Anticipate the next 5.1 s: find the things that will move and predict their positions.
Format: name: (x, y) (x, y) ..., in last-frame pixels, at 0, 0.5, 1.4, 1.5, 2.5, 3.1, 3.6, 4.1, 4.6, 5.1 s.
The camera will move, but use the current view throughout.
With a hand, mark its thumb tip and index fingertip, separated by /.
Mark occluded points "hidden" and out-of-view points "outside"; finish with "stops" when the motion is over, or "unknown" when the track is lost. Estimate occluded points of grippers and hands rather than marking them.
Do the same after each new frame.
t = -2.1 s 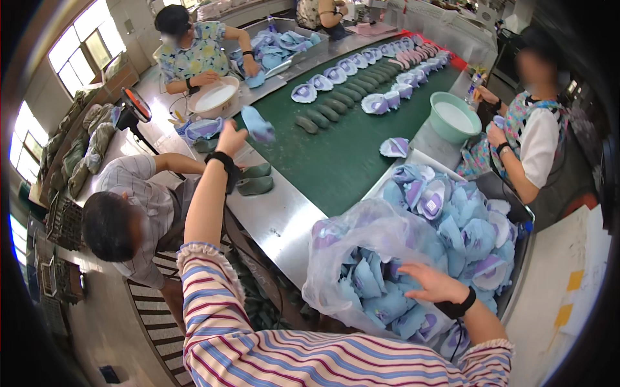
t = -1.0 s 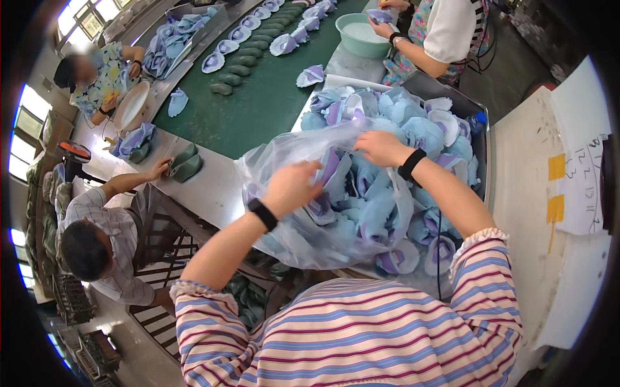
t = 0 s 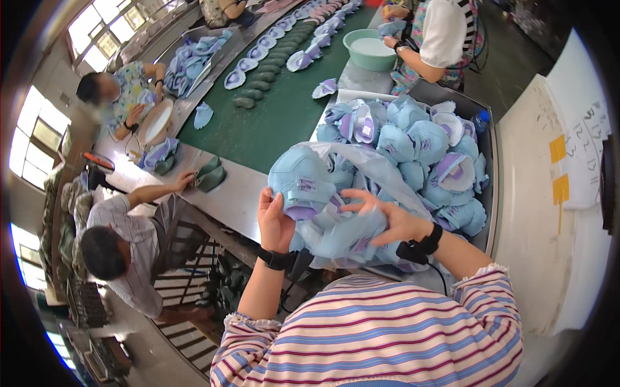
bunch of blue shoe uppers: (301, 180) (432, 137) (422, 134) stops
blue shoe upper: (344, 232) (386, 197) (425, 159) (421, 166) stops
bunch of blue shoe uppers: hidden hidden hidden hidden (377, 234) (353, 212) (349, 214) (354, 203) (337, 188) (318, 172)
bunch of blue shoe uppers: hidden hidden hidden hidden (412, 238) (410, 220) (390, 222) (423, 233) (412, 188) (465, 168)
left hand: (282, 194)/(274, 193) (357, 224)/(360, 203) (393, 244)/(413, 219) (394, 249)/(413, 214) (356, 238)/(360, 234) (335, 212)/(340, 196) (330, 213)/(334, 194) (343, 209)/(352, 192) (383, 190)/(386, 169) (314, 190)/(310, 171)
right hand: (372, 239)/(355, 210) (456, 142)/(457, 138) (433, 176)/(433, 169) (437, 176)/(439, 158) (403, 226)/(414, 227) (416, 216)/(412, 214) (402, 217)/(401, 213) (432, 217)/(429, 218) (428, 187)/(421, 181) (487, 166)/(489, 159)

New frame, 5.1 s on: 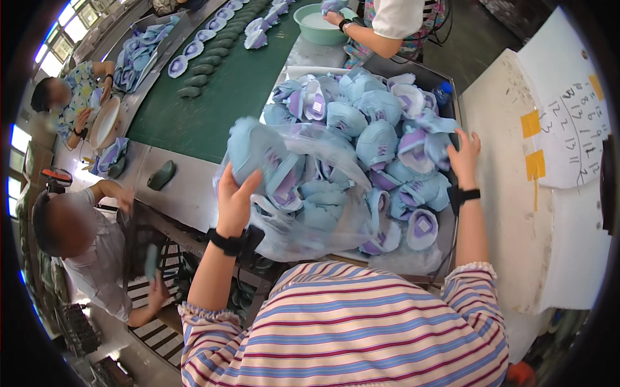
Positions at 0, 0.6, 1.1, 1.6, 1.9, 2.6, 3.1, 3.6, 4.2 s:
bunch of blue shoe uppers: (260, 155) (258, 177) (265, 161) (259, 173) (272, 137) (239, 145) (183, 135) (123, 113) (141, 115)
blue shoe upper: hidden hidden hidden (352, 176) (321, 175) (352, 144) (416, 143) hidden hidden
left hand: (257, 174)/(252, 154) (255, 202)/(249, 181) (266, 184)/(263, 175) (256, 195)/(249, 177) (281, 166)/(282, 154) (214, 149)/(228, 143) (162, 139)/(172, 132) (129, 114)/(121, 116) (280, 176)/(284, 151)
right hand: (452, 138)/(453, 131) (354, 170)/(339, 143) (342, 157)/(325, 148) (370, 168)/(352, 156) (333, 173)/(313, 152) (351, 141)/(331, 141) (447, 119)/(449, 118) (372, 175)/(368, 163) (333, 136)/(332, 113)

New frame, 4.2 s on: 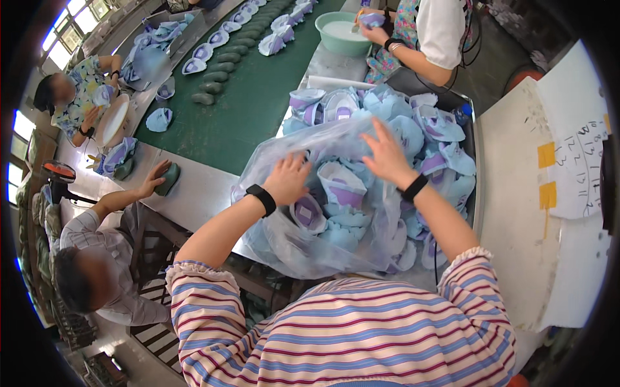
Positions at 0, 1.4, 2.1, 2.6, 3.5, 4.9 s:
blue shoe upper: (306, 213) (325, 157) (313, 225) (215, 180) hidden hidden
blue shoe upper: (342, 186) (389, 177) (321, 212) (218, 174) hidden hidden
bunch of blue shoe uppers: hidden hidden hidden hidden (309, 213) (334, 191)
left hand: (306, 193)/(311, 167) (321, 173)/(335, 172) (312, 226)/(305, 206) (212, 167)/(206, 171) (320, 270)/(324, 252) (343, 246)/(337, 208)
right hand: (363, 158)/(363, 134) (424, 179)/(401, 163) (368, 193)/(358, 190) (392, 213)/(387, 209) (365, 215)/(365, 182) (342, 241)/(329, 217)

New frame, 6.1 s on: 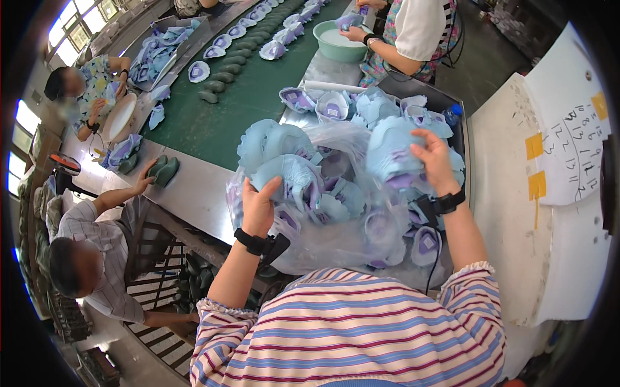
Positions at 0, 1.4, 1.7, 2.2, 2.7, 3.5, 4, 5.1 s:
bunch of blue shoe uppers: (278, 157) (268, 154) (253, 156) (327, 170) (331, 196) (358, 175) (399, 186) (205, 131)
blue shoe upper: hidden (314, 226) (413, 139) hidden hidden hidden hidden hidden
blue shoe upper: hidden hidden hidden hidden hidden (254, 138) (299, 105) (276, 136)
left hand: (279, 180)/(265, 164) (268, 167)/(271, 159) (256, 177)/(257, 162) (294, 183)/(313, 179) (296, 213)/(301, 194) (244, 161)/(253, 155) (286, 110)/(282, 107) (196, 122)/(197, 123)
right hand: (415, 144)/(417, 129) (335, 234)/(317, 209) (437, 171)/(427, 150) (354, 234)/(353, 196) (369, 236)/(351, 175) (411, 186)/(371, 154) (439, 210)/(409, 170) (311, 167)/(302, 157)

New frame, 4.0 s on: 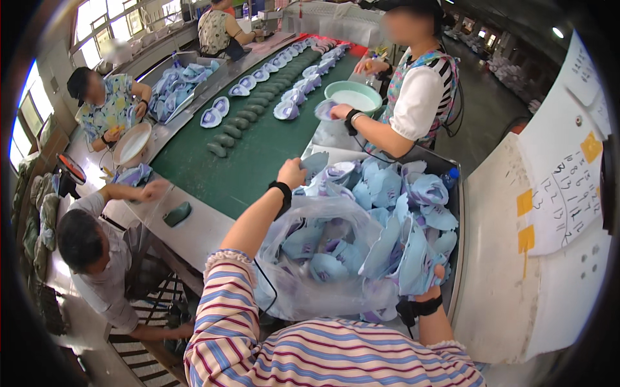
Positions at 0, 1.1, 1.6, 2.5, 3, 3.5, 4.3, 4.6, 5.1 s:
bunch of blue shoe uppers: (407, 250) (225, 180) (170, 142) hidden hidden hidden hidden hidden hidden
blue shoe upper: (314, 165) (290, 193) stops
bunch of blue shoe uppers: hidden (320, 264) (320, 264) (328, 265) (309, 248) (321, 266) (210, 194) (161, 140) (172, 170)
left hand: (303, 170)/(299, 167) (217, 170)/(217, 170) (202, 156)/(205, 148) (300, 292)/(303, 272) (286, 248)/(303, 244) (294, 267)/(306, 252) (199, 180)/(192, 187) (161, 140)/(153, 141) (291, 297)/(295, 281)
right hand: (439, 268)/(414, 235) (330, 231)/(320, 220) (337, 249)/(330, 244) (340, 272)/(327, 254) (328, 270)/(332, 244) (336, 254)/(331, 248) (328, 267)/(326, 264) (332, 267)/(329, 265) (309, 248)/(308, 232)

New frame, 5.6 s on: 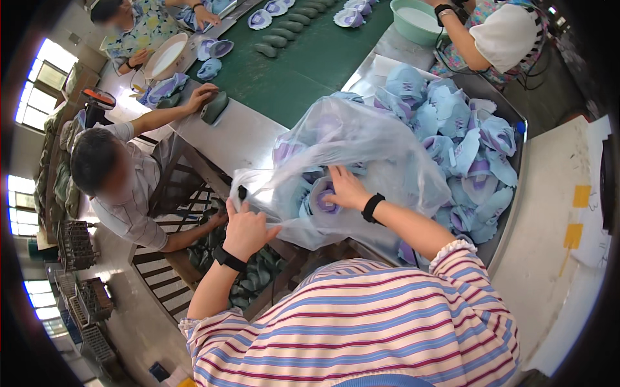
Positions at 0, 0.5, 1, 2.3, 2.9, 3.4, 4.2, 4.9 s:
bunch of blue shoe uppers: (324, 196) (329, 196) (364, 196) (408, 164) (495, 194) (510, 214) (402, 187) hidden
bunch of blue shoe uppers: hidden hidden hidden hidden hidden (354, 155) (362, 154) (317, 158)
left hand: (279, 229)/(262, 223) (312, 226)/(303, 215) (340, 213)/(326, 172) (342, 190)/(338, 171) (318, 221)/(312, 198) (345, 122)/(343, 106) (358, 149)/(353, 129) (305, 153)/(295, 118)
right hand: (324, 197)/(328, 165) (337, 205)/(338, 191) (393, 182)/(376, 162) (444, 171)/(430, 150) (513, 196)/(512, 179) (524, 223)/(532, 184) (419, 172)/(398, 153) (367, 169)/(364, 165)

